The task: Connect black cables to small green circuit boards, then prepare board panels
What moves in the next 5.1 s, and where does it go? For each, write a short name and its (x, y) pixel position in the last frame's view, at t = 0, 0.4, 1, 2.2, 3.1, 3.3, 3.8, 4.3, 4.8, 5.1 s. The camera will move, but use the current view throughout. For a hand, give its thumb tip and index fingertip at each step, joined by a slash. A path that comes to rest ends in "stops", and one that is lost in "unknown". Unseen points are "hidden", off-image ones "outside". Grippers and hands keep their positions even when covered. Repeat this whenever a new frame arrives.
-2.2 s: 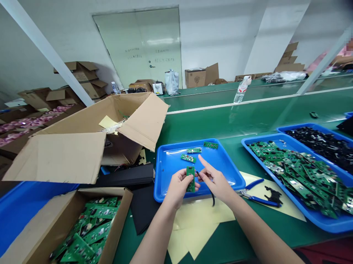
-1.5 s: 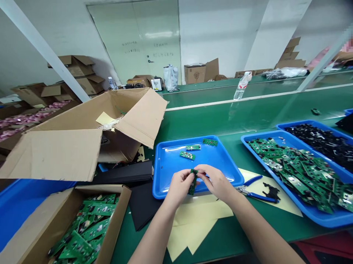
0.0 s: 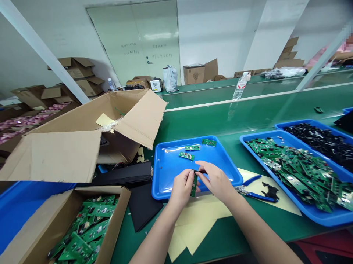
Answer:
small green circuit board: (194, 185) (188, 178) (199, 170) (192, 171) (196, 177) (195, 175) (194, 175) (197, 177) (194, 186) (189, 181)
thin black cable strip: (201, 172) (201, 174) (197, 172) (202, 178) (218, 192) (217, 194) (216, 197) (217, 196) (204, 176) (210, 170)
left hand: (196, 171)/(198, 178) (188, 167)/(191, 173) (195, 176)/(201, 172) (194, 174)/(195, 165) (199, 184)/(198, 170) (199, 183)/(197, 172) (197, 180)/(195, 170) (200, 184)/(199, 175) (198, 173)/(204, 179) (191, 169)/(197, 172)
right hand: (199, 172)/(194, 164) (204, 176)/(201, 168) (201, 169)/(202, 175) (209, 163)/(203, 165) (200, 181)/(206, 191) (199, 181)/(204, 191) (201, 183)/(204, 193) (200, 180)/(204, 189) (199, 176)/(204, 184) (206, 171)/(202, 171)

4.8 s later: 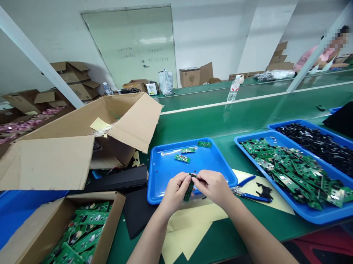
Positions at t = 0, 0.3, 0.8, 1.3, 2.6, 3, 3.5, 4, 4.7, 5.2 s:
small green circuit board: (189, 189) (184, 184) (193, 195) (187, 173) (192, 194) (193, 195) (186, 180) (197, 180) hidden hidden
thin black cable strip: (199, 179) (204, 173) (198, 179) (196, 186) (197, 182) (200, 184) (196, 181) (213, 181) hidden hidden
left hand: (193, 177)/(199, 182) (186, 172)/(191, 175) (198, 185)/(201, 202) (189, 179)/(188, 168) (193, 183)/(198, 177) (194, 184)/(199, 181) (185, 173)/(182, 168) (191, 176)/(190, 178) (195, 179)/(195, 172) (192, 181)/(194, 174)
right hand: (194, 179)/(199, 187) (200, 174)/(196, 174) (199, 174)/(193, 172) (201, 168)/(196, 173) (196, 184)/(202, 191) (202, 184)/(206, 189) (189, 186)/(198, 184) (206, 182)/(213, 185) (260, 149)/(258, 148) (202, 143)/(203, 145)

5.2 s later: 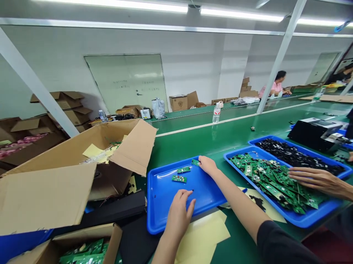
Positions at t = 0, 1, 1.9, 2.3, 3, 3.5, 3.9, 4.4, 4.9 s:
thin black cable strip: hidden (194, 187) (200, 182) (195, 197) stops
small green circuit board: (196, 162) (189, 199) (184, 196) (187, 205) (186, 203) stops
left hand: (193, 201)/(195, 193) (190, 192)/(192, 200) (187, 191)/(186, 198) (191, 193)/(192, 192) (191, 200)/(192, 191) (191, 198)/(192, 190) (191, 195)/(192, 189) stops
right hand: (199, 163)/(199, 164) (194, 187)/(192, 193) (199, 181)/(198, 183) (195, 196)/(193, 201) stops

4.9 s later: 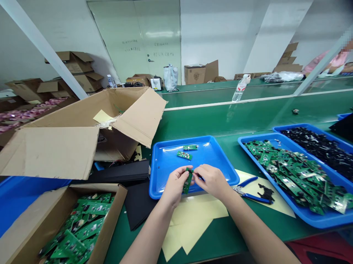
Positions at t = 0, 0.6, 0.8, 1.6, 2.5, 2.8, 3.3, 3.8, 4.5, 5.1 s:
thin black cable strip: (199, 175) (196, 167) (191, 167) (194, 164) (195, 174) (199, 179) (193, 171) (195, 169) (195, 166) (197, 167)
small green circuit board: (187, 181) (187, 180) (187, 178) (192, 180) (191, 173) (193, 175) (191, 169) (194, 169) (194, 177) (194, 181)
left hand: (193, 171)/(193, 167) (190, 169)/(192, 166) (189, 169)/(191, 165) (197, 174)/(199, 174) (194, 177)/(196, 166) (196, 180)/(197, 169) (192, 173)/(188, 159) (195, 175)/(193, 163) (192, 171)/(192, 164) (195, 174)/(197, 170)
right hand: (195, 174)/(196, 178) (199, 169)/(192, 157) (197, 170)/(192, 167) (199, 168)/(193, 157) (198, 175)/(201, 180) (197, 178)/(201, 182) (194, 171)/(194, 170) (195, 172)/(197, 175) (199, 170)/(196, 167) (203, 168)/(197, 166)

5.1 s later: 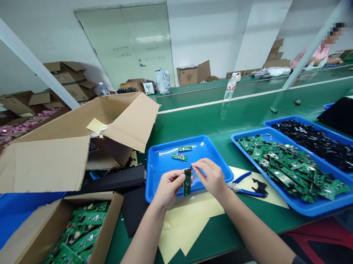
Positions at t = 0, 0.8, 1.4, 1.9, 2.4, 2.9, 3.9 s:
small green circuit board: (187, 183) (185, 173) (186, 174) (187, 184) (185, 183) (189, 186) hidden
left hand: (187, 176)/(190, 171) (186, 177)/(188, 168) (187, 179)/(189, 170) (188, 177)/(190, 173) (186, 172)/(191, 172) (187, 174)/(193, 175) (180, 167)/(184, 164)
right hand: (196, 169)/(189, 168) (192, 166)/(192, 179) (190, 175)/(194, 181) (189, 174)/(191, 179) (190, 170)/(195, 172) (190, 173)/(188, 174) (292, 159)/(300, 161)

